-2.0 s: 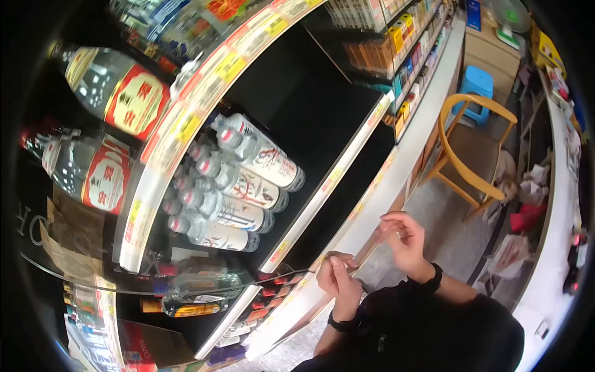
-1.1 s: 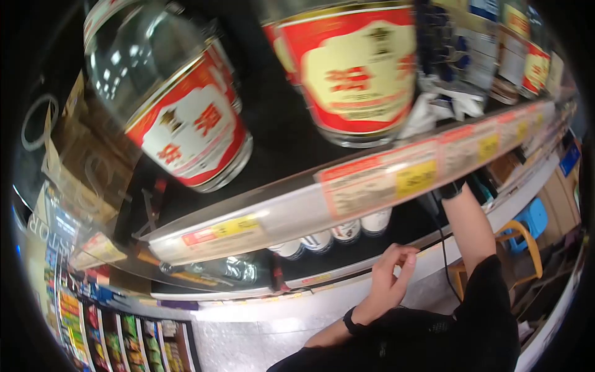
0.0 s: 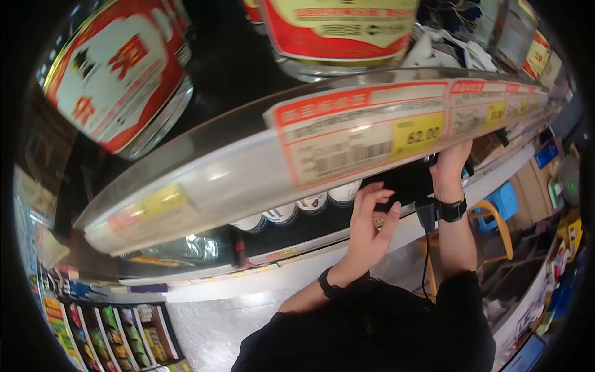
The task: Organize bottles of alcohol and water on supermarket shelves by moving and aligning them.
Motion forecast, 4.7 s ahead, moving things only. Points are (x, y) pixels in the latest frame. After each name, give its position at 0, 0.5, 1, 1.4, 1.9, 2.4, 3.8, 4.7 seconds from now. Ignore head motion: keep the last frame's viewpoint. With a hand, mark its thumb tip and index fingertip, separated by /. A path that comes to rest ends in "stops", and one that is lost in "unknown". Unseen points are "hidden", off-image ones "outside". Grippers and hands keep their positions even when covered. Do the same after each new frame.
dark liquor bottle with orange label and red cap: hidden (462, 236) outside outside (125, 347) (105, 314) (97, 259) (118, 236)
left hand: (398, 208)/(394, 194) (382, 232)/(379, 205) (358, 340)/(356, 315) (275, 361)/(269, 335) (148, 331)/(129, 308) (142, 307)/(118, 287) (128, 256)/(123, 245) (136, 238)/(122, 231)
right hand: (447, 117)/(447, 109) (516, 246)/(514, 245) outside outside (140, 358)/(139, 363) (112, 321)/(110, 322) (98, 259)/(93, 241) (135, 296)/(128, 282)

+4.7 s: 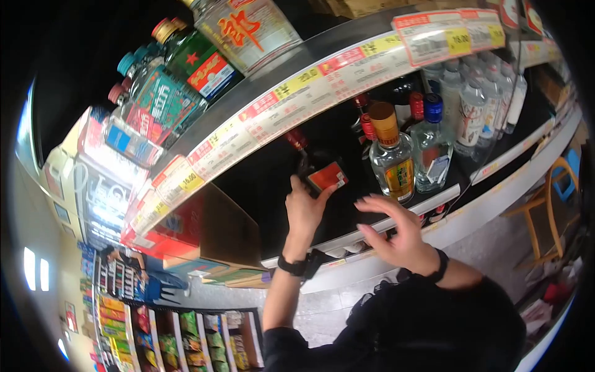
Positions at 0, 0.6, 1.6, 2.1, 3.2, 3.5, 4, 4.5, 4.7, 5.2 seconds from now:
dark liquor bottle with orange label and red cap: (321, 170) (333, 127) (329, 121) stops
white liquor bottle with blue cap: hidden hidden hidden hidden (510, 66) hidden hidden hidden hidden (553, 104)
left hand: (334, 181)/(306, 176) (340, 146)/(308, 135) (327, 199)/(316, 197) (399, 274)/(390, 277) (541, 248)/(537, 246) (536, 208)/(531, 209) (537, 161)/(534, 161) (538, 156)/(536, 156) (540, 155)/(537, 156) (545, 157)/(535, 141)
right hand: (370, 236)/(373, 211) (421, 261)/(421, 241) (398, 259)/(397, 247) (408, 270)/(410, 263) (545, 248)/(545, 245) (549, 197)/(553, 185) (515, 59)/(508, 52) (510, 62)/(504, 58) (512, 64)/(506, 61) (566, 105)/(562, 98)

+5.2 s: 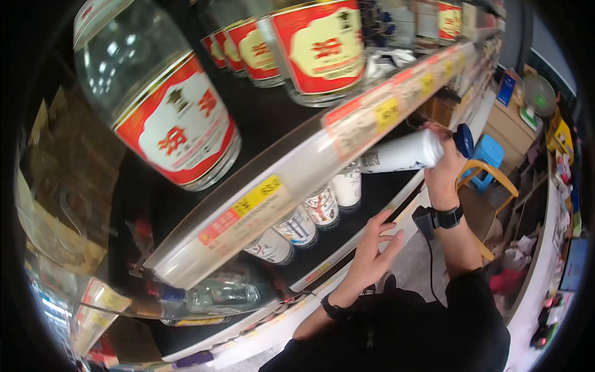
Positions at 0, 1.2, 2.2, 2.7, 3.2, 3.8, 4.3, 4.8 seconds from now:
white liquor bottle with blue cap: (409, 152) outside (143, 344) (136, 334) (139, 324) (150, 293) stops
left hand: (398, 232)/(384, 209) outside (174, 343)/(152, 327) (155, 340)/(157, 322) (146, 335)/(158, 316) (142, 298)/(161, 280) (150, 330)/(160, 324) (203, 366)/(214, 370)
right hand: (442, 136)/(433, 128) outside (136, 335)/(136, 329) (123, 322)/(131, 311) (165, 358)/(167, 324) (160, 319)/(171, 287) (181, 349)/(179, 339) (230, 363)/(230, 359)

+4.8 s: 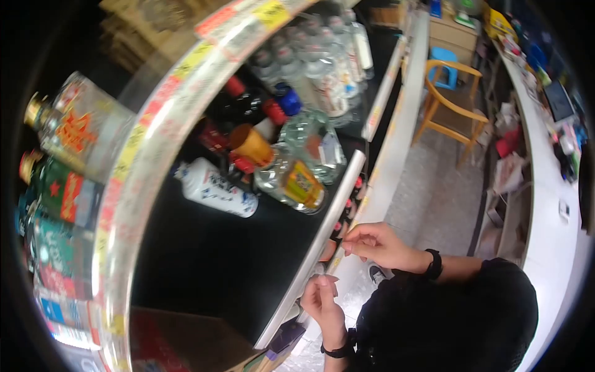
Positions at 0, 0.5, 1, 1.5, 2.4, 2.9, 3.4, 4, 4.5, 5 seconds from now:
clear liquor bottle with gold cap and shiny label: hidden hidden hidden hidden hidden hidden (337, 44) (377, 32) (442, 55) (477, 124)
left hand: (319, 275)/(333, 278) (431, 198)/(432, 206) (483, 134)/(482, 143) (444, 95)/(447, 104) (386, 61)/(393, 67) (386, 63)/(391, 68) (385, 61)/(391, 67) (391, 75)/(398, 83) (426, 102)/(428, 107) (437, 178)/(436, 177)
right hand: (346, 246)/(343, 246) (462, 181)/(458, 183) (507, 135)/(504, 139) (461, 81)/(460, 82) (316, 23)/(305, 18) (312, 35)/(299, 30) (333, 22)/(325, 19) (383, 20)/(375, 14) (459, 50)/(440, 36) (493, 128)/(464, 103)

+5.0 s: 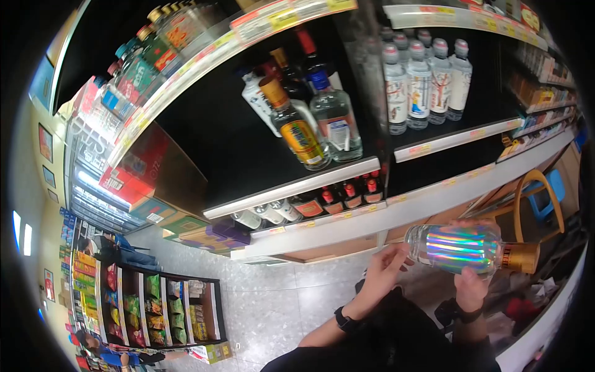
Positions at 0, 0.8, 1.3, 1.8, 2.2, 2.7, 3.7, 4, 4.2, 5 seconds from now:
clear liquor bottle with gold cap and shiny label: (465, 248) (225, 165) (231, 138) (238, 129) (246, 115) (249, 110) stops
clear bottle with pink cap and white label: (458, 81) (458, 81) (458, 81) (458, 81) (458, 81) (458, 81) (458, 81) (458, 81) (458, 81) (488, 98)
left hand: (404, 248)/(411, 248) (257, 196)/(243, 175) (259, 173)/(246, 156) (260, 166)/(258, 158) (263, 146)/(258, 134) (268, 148)/(262, 137) (480, 242)/(477, 239) (486, 197)/(482, 196) (485, 155)/(482, 156) (470, 122)/(456, 107)
right hand: (467, 268)/(481, 221) (237, 187)/(241, 146) (229, 153)/(244, 127) (234, 148)/(258, 117) (243, 168)/(268, 137) (255, 171)/(265, 145) (504, 267)/(504, 262) (510, 226)/(510, 222) (504, 176)/(508, 166) (478, 112)/(486, 101)

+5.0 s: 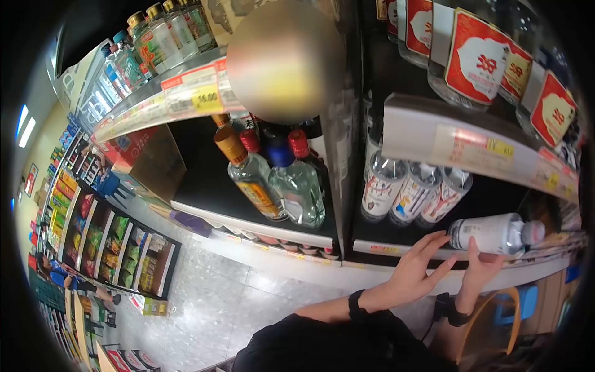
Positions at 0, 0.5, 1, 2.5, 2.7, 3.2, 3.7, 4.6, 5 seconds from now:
clear bottle with pink cap and white label: (493, 234) (413, 358) (246, 290) (225, 176) stops
clear bottle with pink cap and red-patterned label: (444, 196) (444, 196) (444, 196) (444, 196) (444, 196) (454, 192) (369, 299) (190, 170) (201, 154)
left hand: (450, 262)/(447, 234) (369, 356)/(380, 330) (211, 296)/(227, 264) (230, 256)/(248, 248) (329, 286)/(338, 283) (380, 289)/(383, 287) (280, 301)/(277, 272) (164, 184)/(190, 177) (174, 162)/(203, 162)
right hand: (473, 241)/(491, 232) (378, 348)/(433, 329) (243, 283)/(251, 252) (327, 276)/(326, 280) (441, 242)/(460, 233) (434, 217)/(458, 202) (314, 320)/(342, 271) (189, 185)/(203, 168) (190, 180)/(218, 164)

